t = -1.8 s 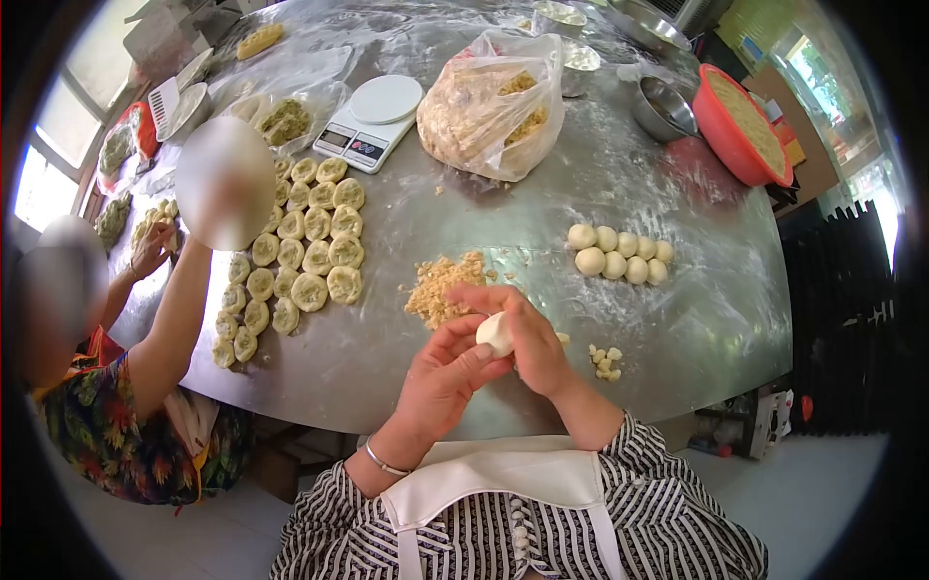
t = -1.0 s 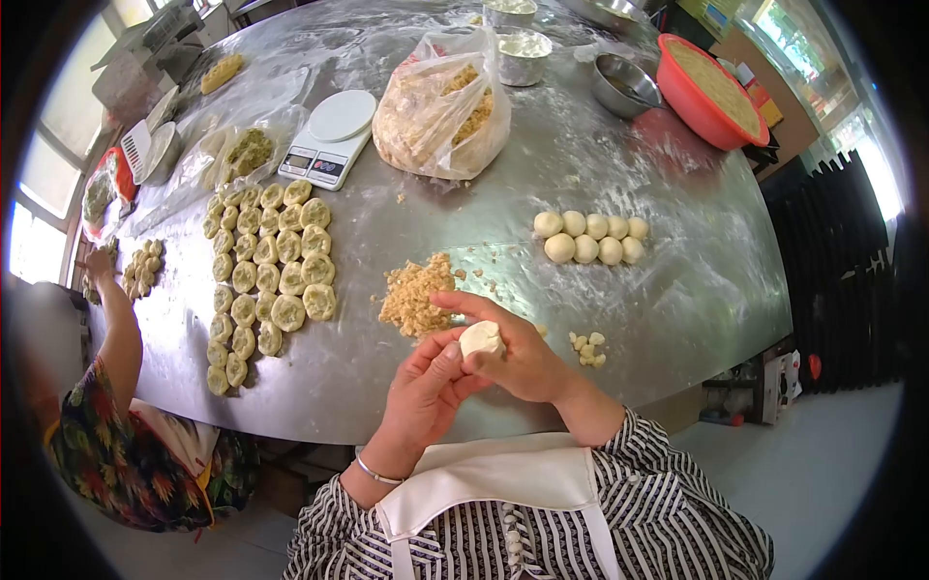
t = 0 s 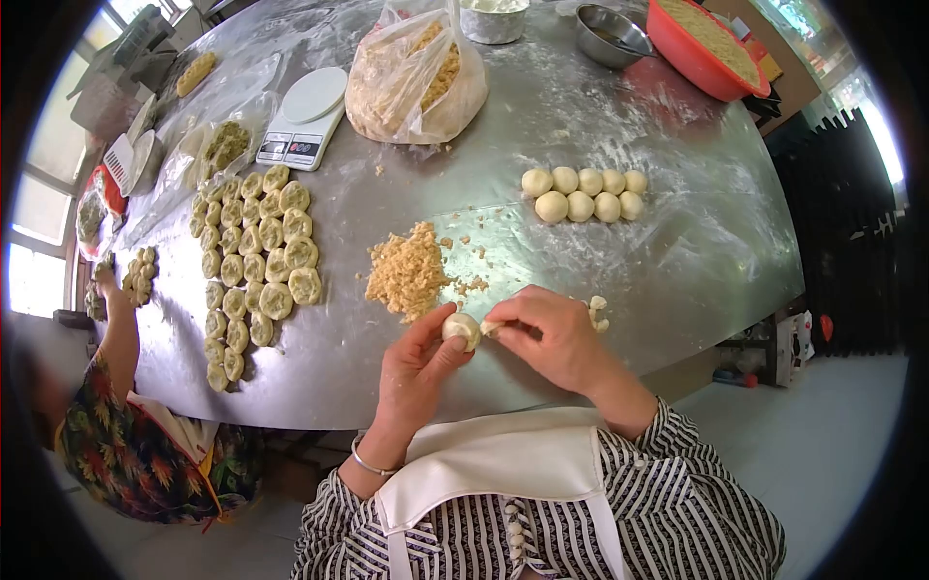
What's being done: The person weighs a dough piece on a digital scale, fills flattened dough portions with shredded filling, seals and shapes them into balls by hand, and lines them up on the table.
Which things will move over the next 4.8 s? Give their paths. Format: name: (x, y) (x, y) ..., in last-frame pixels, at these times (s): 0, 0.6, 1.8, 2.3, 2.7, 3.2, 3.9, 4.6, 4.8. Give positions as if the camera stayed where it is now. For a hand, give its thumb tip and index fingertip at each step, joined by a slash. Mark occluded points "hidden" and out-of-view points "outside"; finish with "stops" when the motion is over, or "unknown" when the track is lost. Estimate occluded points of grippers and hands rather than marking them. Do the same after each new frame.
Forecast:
round white dough ball: (460, 332) (441, 329) (496, 336) (467, 333) (443, 352) (436, 356) (443, 347) (466, 347) (457, 349)
small dough scrap: (489, 329) hidden hidden (523, 300) stops
left hand: (459, 338)/(453, 306) (447, 336)/(444, 307) (465, 332)/(488, 312) (463, 332)/(462, 319) (474, 347)/(445, 333) (353, 342)/(346, 335) (362, 343)/(356, 337) stops
right hand: (499, 332)/(495, 319) (509, 350)/(499, 335) (503, 285)/(457, 301) (498, 314)/(491, 268) (477, 366)/(456, 326) (459, 363)/(437, 325) (449, 358)/(451, 321) (456, 355)/(462, 331) (456, 353)/(461, 332)

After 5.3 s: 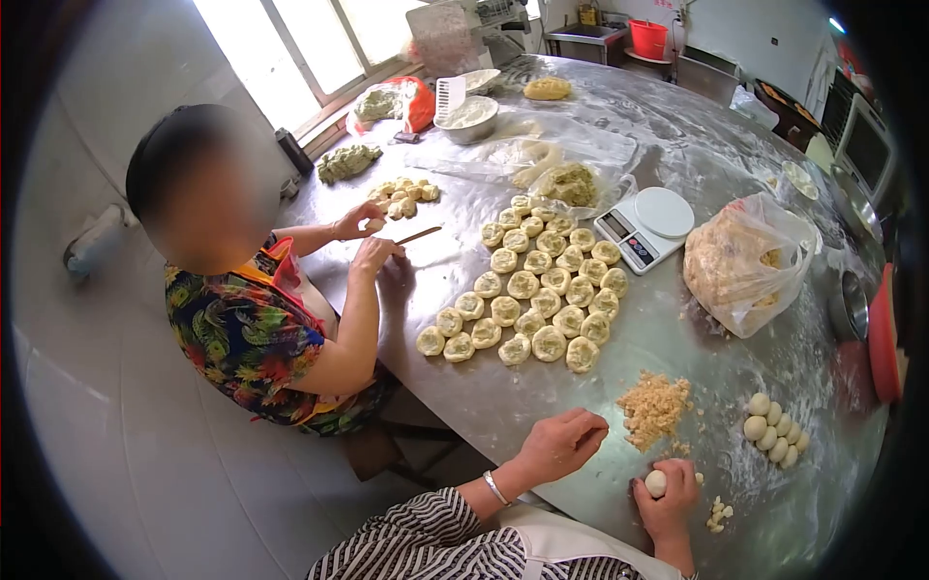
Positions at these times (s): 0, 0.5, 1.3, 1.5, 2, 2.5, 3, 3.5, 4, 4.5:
round white dough ball: (656, 483) (654, 484) (803, 487) (806, 469) (802, 463) stops
right hand: (638, 485)/(658, 470) (634, 489)/(656, 468) (791, 487)/(797, 478) (792, 476)/(806, 460) (787, 474)/(803, 455) (791, 484)/(812, 469) (718, 490)/(730, 475) (652, 494)/(656, 483) stops

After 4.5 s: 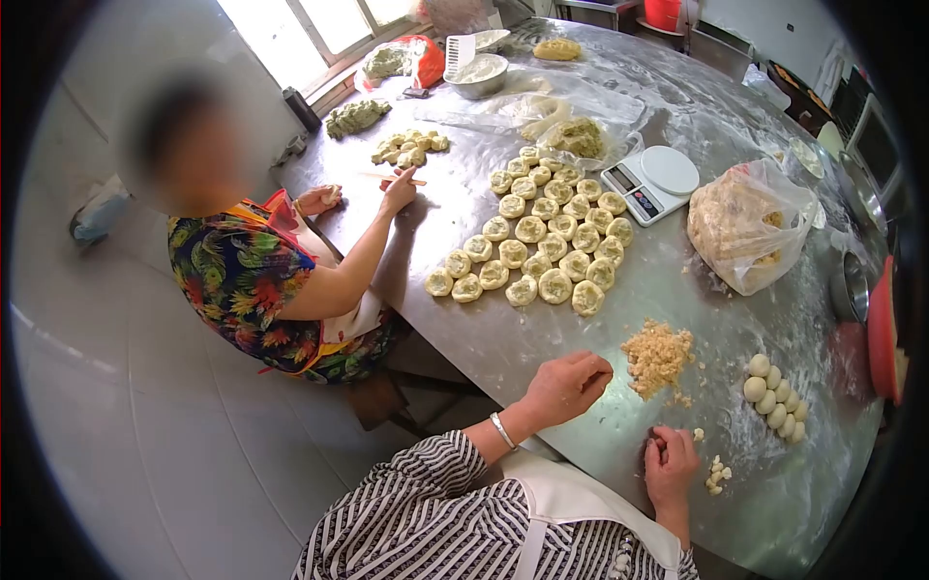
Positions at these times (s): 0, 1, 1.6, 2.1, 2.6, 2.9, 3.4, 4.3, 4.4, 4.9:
left hand: (605, 377)/(607, 371) (604, 378)/(606, 372) (550, 348)/(551, 333) (411, 293)/(396, 278) (420, 280)/(408, 271) (433, 278)/(422, 269) (443, 289)/(431, 277) (422, 289)/(420, 280) (419, 289)/(418, 280) (500, 313)/(493, 301)

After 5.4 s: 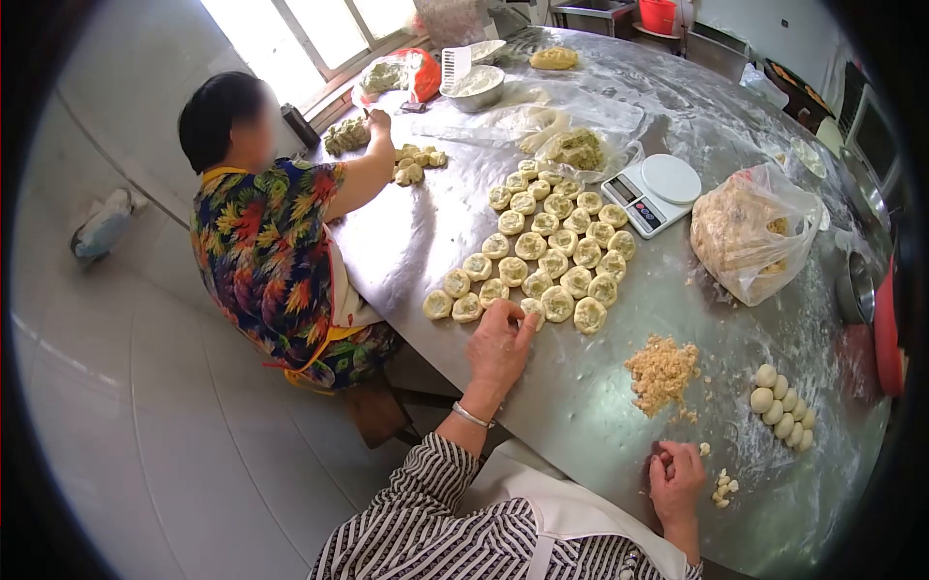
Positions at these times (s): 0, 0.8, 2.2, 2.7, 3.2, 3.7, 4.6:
dough portion with green filling: (530, 313) (590, 392) (646, 390) (655, 428) (673, 402) (672, 417) (677, 427)
left hand: (535, 317)/(516, 310) (597, 387)/(605, 374) (654, 381)/(659, 374) (663, 419)/(673, 405) (679, 411)/(684, 391) (678, 411)/(687, 392) (679, 429)/(689, 403)
right hand: (656, 464)/(663, 449) (673, 399)/(691, 366) (676, 422)/(697, 380) (643, 424)/(664, 372) (656, 394)/(679, 373) (657, 410)/(680, 371) (658, 417)/(685, 389)

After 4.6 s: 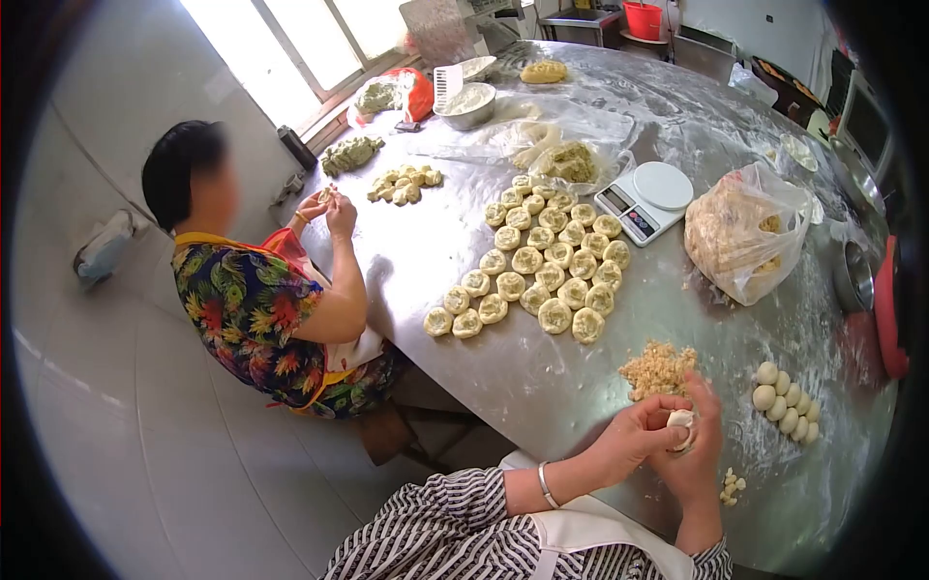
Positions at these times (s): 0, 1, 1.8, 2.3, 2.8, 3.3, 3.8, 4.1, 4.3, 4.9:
dough portion with green filling: (679, 429) (692, 426) (717, 439) (714, 447) (820, 446) (827, 421) stops
left hand: (680, 432)/(689, 406) (685, 435)/(688, 407) (684, 428)/(698, 422) (695, 440)/(696, 423) (701, 456)/(701, 440) (673, 465)/(675, 463) (670, 461)/(674, 460) (676, 463)/(681, 460) (670, 461)/(676, 457) (553, 362)/(551, 351)
right hand: (659, 421)/(684, 392) (667, 429)/(696, 383) (754, 413)/(715, 396) (712, 453)/(734, 408) (806, 454)/(819, 430) (819, 426)/(825, 406) (820, 426)/(828, 406) (820, 430)/(833, 404) (824, 437)/(839, 413) (721, 449)/(728, 429)

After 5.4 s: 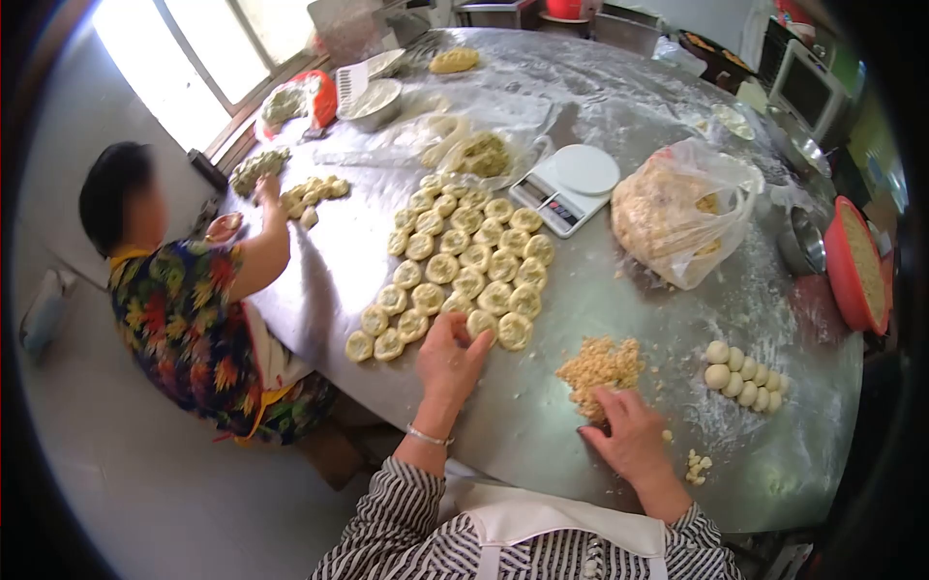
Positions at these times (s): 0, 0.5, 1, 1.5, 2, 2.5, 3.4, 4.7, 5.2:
dough portion with green filling: (482, 326) (436, 347) (436, 377) (528, 405) stops
left hand: (489, 336)/(464, 324) (431, 347)/(432, 333) (433, 378)/(434, 360) (531, 410)/(530, 384) (511, 399)/(508, 381) stops
right hand: (587, 432)/(597, 394) (575, 425)/(574, 398) (518, 446)/(509, 424) (659, 478)/(659, 466) (625, 471)/(628, 457) (615, 460)/(616, 449) stops

